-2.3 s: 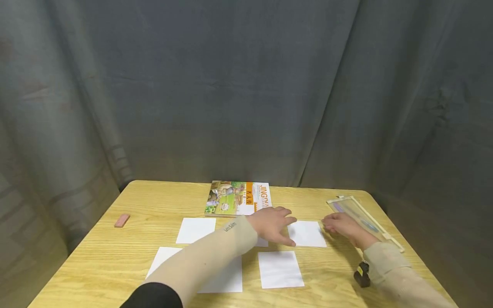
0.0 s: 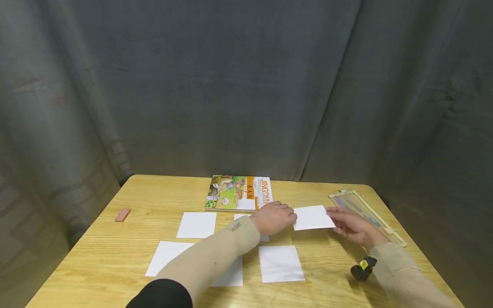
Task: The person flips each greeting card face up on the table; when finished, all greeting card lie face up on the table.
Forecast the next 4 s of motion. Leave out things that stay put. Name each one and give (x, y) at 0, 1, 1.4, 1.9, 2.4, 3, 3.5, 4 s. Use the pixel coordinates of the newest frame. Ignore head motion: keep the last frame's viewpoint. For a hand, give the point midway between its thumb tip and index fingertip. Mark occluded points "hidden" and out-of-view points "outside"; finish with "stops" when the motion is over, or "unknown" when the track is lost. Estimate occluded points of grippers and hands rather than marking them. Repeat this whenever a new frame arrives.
sunflower greeting card: (313, 217) (298, 221) (295, 228) (295, 188) (297, 199) (298, 220) (296, 224) (295, 227)
left hand: (294, 222) (294, 208) (292, 216) (285, 198) (284, 194) (288, 225) (285, 222) (280, 220)
right hand: (331, 215) (320, 218) (314, 220) (311, 213) (316, 211) (320, 223) stops

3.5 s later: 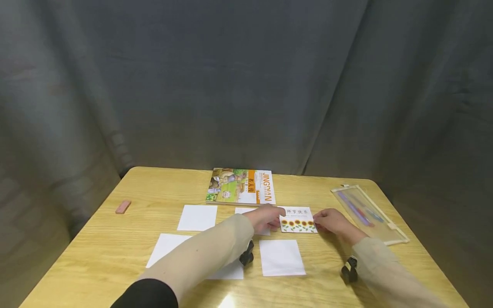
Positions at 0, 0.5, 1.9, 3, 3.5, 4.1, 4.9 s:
sunflower greeting card: (297, 219) (297, 222) (293, 228) stops
sunflower greeting card: (251, 219) (251, 219) (251, 219) (253, 217) (259, 209) (254, 203) (245, 217)
left hand: (287, 217) (282, 215) (258, 240) (253, 228) (249, 212) (244, 201) (246, 206)
right hand: (319, 222) (319, 220) (270, 219) (275, 213) (281, 205) (278, 208) (268, 209)

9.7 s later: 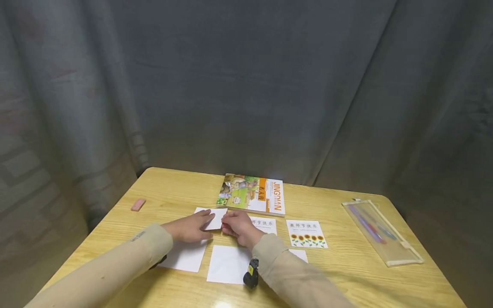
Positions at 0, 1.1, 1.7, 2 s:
sunflower greeting card: (212, 218) (223, 207) (221, 210) (221, 212)
left hand: (214, 228) (210, 211) (215, 197) (220, 202)
right hand: (223, 222) (246, 211) (241, 217) (239, 218)

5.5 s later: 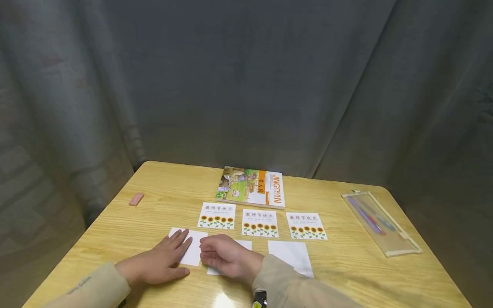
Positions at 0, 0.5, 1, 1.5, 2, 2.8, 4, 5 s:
plum blossom greeting card: (186, 246) (186, 245) (186, 245) (199, 222) (200, 217) (200, 229) (202, 207) (183, 241)
left hand: (191, 257) (192, 256) (193, 254) (183, 228) (181, 218) (186, 223) (184, 216) (171, 232)
right hand: (202, 248) (203, 246) (198, 248) (218, 229) (221, 223) (219, 216) (226, 211) (203, 245)

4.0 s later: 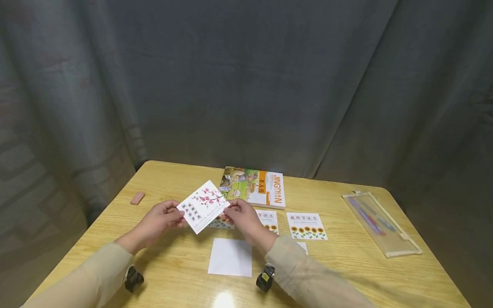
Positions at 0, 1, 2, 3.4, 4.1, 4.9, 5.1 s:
plum blossom greeting card: (203, 206) (185, 240) stops
pink carnation greeting card: (231, 257) (231, 257) (231, 257) (231, 257) (234, 248) (238, 225) (236, 225)
left hand: (186, 216) (172, 231) (183, 228) (233, 277) (232, 256) (219, 233) (218, 230)
right hand: (227, 210) (204, 244) (223, 234) (254, 250) (253, 244) (259, 230) (257, 236)

